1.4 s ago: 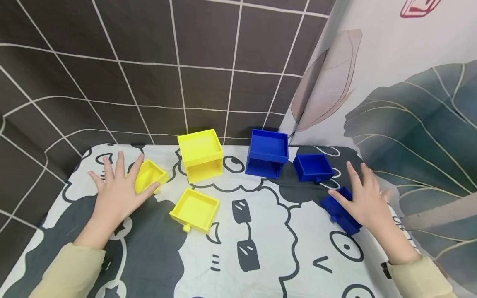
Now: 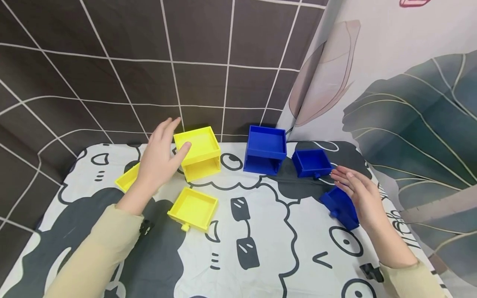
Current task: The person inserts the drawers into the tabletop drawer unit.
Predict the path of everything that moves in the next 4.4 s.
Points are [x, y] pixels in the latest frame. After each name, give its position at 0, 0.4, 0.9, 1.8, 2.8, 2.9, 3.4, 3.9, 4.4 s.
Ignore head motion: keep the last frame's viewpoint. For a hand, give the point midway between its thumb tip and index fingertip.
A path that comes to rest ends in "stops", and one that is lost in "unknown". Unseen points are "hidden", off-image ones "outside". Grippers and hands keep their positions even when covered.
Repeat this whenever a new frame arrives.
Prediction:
blue plastic drawer with knob: [341, 207] [341, 207] [341, 207] [341, 207] [341, 207] [341, 207] [341, 207] [346, 198] [344, 194]
left hand: [186, 131] [215, 127] [242, 129] [255, 127] stops
right hand: [346, 171] [344, 176] [336, 188] [327, 208] [339, 214] [340, 214] [340, 211] [342, 210] [343, 208]

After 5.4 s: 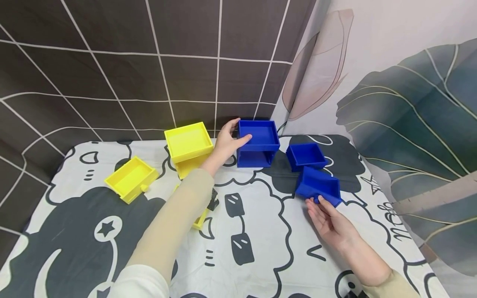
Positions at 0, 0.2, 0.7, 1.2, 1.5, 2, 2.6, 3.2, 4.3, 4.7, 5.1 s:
blue plastic drawer with knob: [318, 187] [314, 185] [300, 182] [286, 179] [277, 176] [264, 172] [259, 166] [262, 165] [260, 161] stops
right hand: [324, 198] [319, 197] [305, 195] [290, 191] [281, 188] [269, 184] [264, 179] [265, 178] [264, 168] [263, 168] [260, 170]

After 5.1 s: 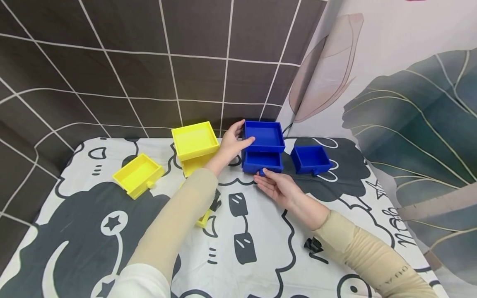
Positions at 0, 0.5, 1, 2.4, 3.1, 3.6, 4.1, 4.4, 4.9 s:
right hand: [265, 171] [269, 169] [267, 169] [268, 170] [265, 156] [271, 162] [287, 169] [298, 171] [309, 174]

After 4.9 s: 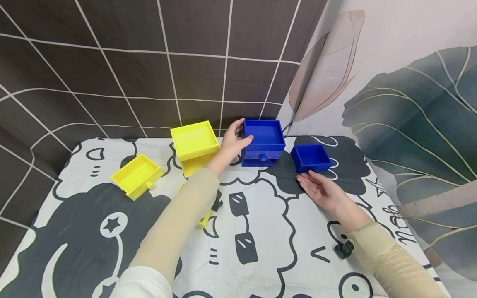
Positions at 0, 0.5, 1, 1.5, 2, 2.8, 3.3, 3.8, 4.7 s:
blue plastic drawer with knob: [312, 158] [312, 158] [312, 158] [311, 157] [311, 158] [308, 167] [299, 176] [287, 178] [266, 175]
right hand: [310, 173] [321, 173] [324, 170] [321, 169] [318, 170] [316, 178] [307, 189] [295, 192] [272, 188]

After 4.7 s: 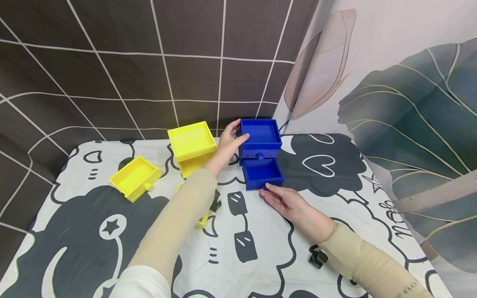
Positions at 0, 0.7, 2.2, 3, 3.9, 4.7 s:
blue plastic drawer with knob: [263, 174] [262, 172] [259, 166] [259, 161] [265, 159] [265, 159]
right hand: [270, 186] [266, 184] [262, 171] [261, 163] [263, 167] [263, 157]

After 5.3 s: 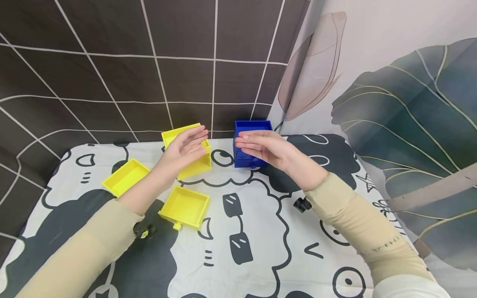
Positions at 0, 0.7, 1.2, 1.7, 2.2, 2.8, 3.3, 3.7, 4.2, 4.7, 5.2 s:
yellow plastic drawer with knob: [184, 208] [184, 208] [184, 208] [184, 208] [184, 208] [181, 202] [181, 202] [180, 203] [175, 195] [176, 183] [181, 177]
left hand: [206, 138] [165, 172] [156, 207] [157, 230] [173, 230] [185, 231] [188, 230] [189, 227] [186, 214] [188, 200] [193, 193]
right hand: [244, 136] [217, 123] [203, 127] [204, 130] [200, 129] [200, 129] [205, 127] [206, 126] stops

